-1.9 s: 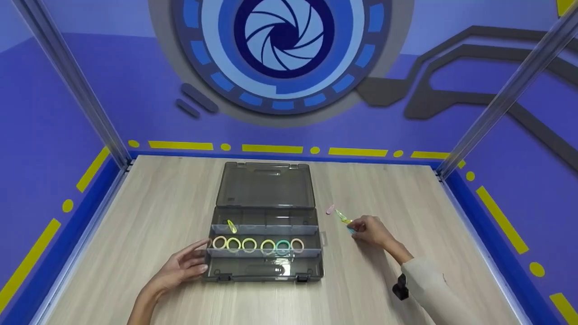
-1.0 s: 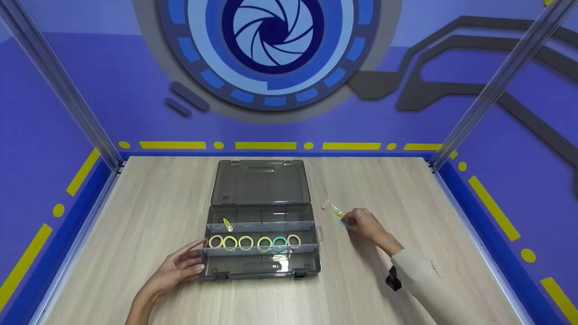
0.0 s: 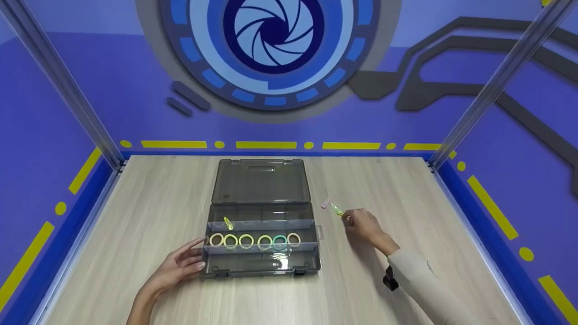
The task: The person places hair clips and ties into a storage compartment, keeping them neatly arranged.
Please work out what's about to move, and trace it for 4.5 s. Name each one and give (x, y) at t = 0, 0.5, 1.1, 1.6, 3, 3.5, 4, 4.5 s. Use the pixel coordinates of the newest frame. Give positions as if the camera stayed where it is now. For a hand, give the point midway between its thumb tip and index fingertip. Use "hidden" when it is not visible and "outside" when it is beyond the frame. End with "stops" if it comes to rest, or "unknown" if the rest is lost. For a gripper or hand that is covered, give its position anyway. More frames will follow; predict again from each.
blue hair clip: (344, 221) (341, 221) (329, 210) (313, 201) (269, 204) (253, 211) (247, 217) (243, 220)
right hand: (349, 224) (344, 222) (334, 212) (319, 204) (273, 206) (258, 214) (256, 219) (250, 220)

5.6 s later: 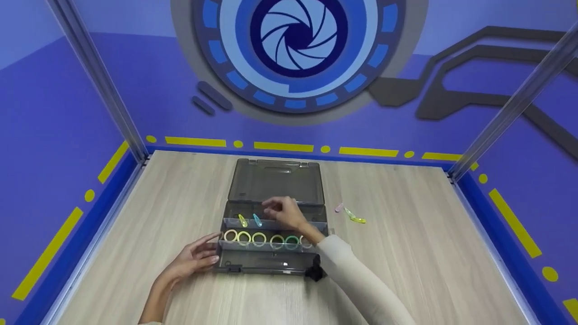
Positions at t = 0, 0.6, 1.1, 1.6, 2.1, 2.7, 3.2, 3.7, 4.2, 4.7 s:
right hand: (268, 212) (293, 203) (325, 202) (358, 208) (361, 221) (363, 224) stops

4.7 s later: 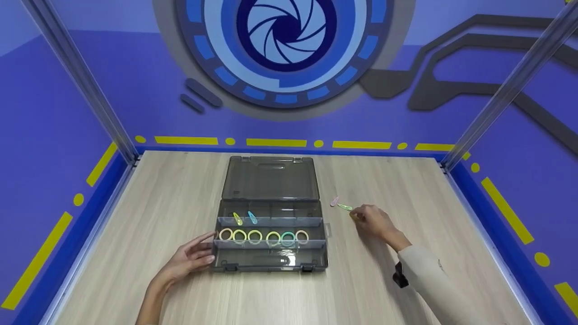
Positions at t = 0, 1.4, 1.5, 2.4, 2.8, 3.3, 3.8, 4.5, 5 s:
yellow hair clip: (353, 217) (336, 210) (334, 210) (304, 204) (292, 204) (279, 207) (271, 210) (266, 216) (266, 217)
right hand: (357, 220) (340, 212) (337, 212) (308, 205) (296, 206) (283, 210) (276, 214) (273, 218) (273, 218)

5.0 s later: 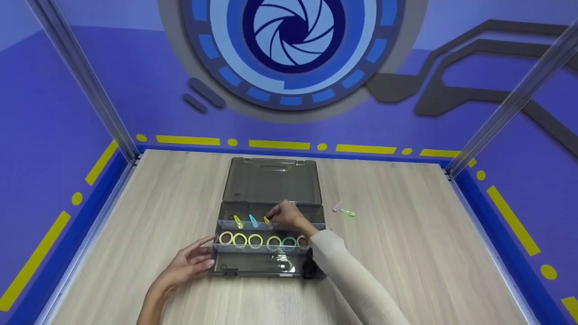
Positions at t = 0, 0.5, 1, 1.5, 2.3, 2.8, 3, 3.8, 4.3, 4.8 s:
right hand: (274, 222) (278, 221) (283, 218) (296, 216) (329, 213) (348, 212) (353, 212) stops

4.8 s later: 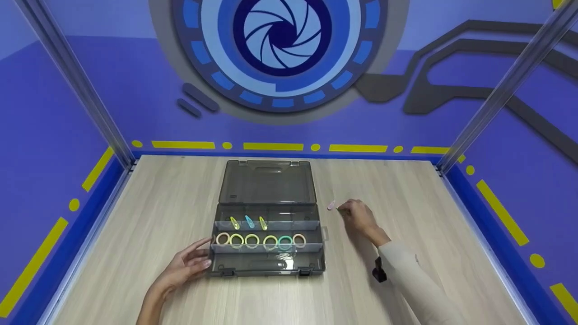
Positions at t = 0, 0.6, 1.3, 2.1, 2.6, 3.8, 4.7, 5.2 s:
light green hair clip: (341, 210) (342, 211) (345, 210) (335, 208) (327, 204) (303, 201) (287, 213) (281, 217)
right hand: (345, 214) (350, 215) (349, 213) (340, 209) (331, 207) (307, 203) (293, 215) (288, 219)

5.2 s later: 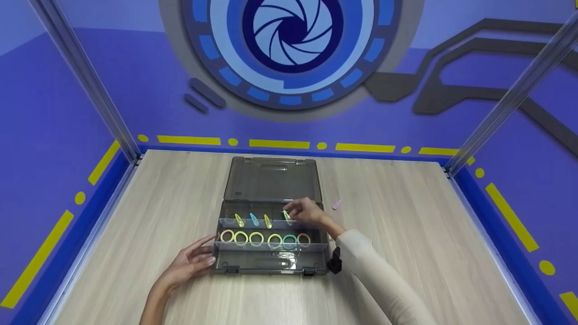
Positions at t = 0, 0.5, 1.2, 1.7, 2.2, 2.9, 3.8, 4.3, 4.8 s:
right hand: (293, 218) (290, 220) (290, 220) (290, 218) (291, 219) (293, 219) (309, 207) (333, 208) (347, 211)

